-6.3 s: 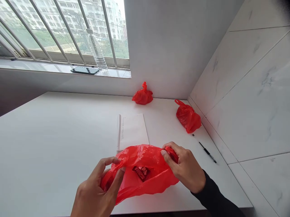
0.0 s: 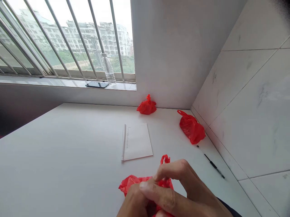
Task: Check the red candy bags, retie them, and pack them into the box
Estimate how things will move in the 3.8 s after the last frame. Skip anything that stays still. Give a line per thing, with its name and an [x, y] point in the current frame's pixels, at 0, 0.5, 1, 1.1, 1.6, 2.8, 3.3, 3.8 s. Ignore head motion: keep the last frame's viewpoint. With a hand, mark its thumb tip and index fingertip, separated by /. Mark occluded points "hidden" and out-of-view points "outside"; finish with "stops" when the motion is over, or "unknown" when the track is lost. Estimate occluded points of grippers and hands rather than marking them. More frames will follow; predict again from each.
red plastic candy bag: hidden [148, 189] [153, 189] [149, 186] [145, 181] [148, 192] [140, 191] [138, 189]

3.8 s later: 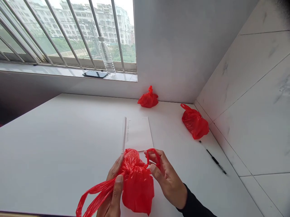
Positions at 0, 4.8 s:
right hand: [152, 165]/[148, 156] [147, 177]/[140, 177]

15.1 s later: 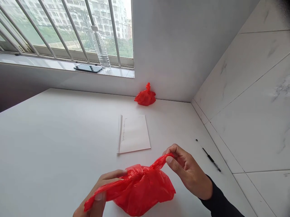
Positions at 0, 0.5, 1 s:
right hand: [168, 156]/[167, 163] [161, 171]/[159, 148] [166, 162]/[164, 167]

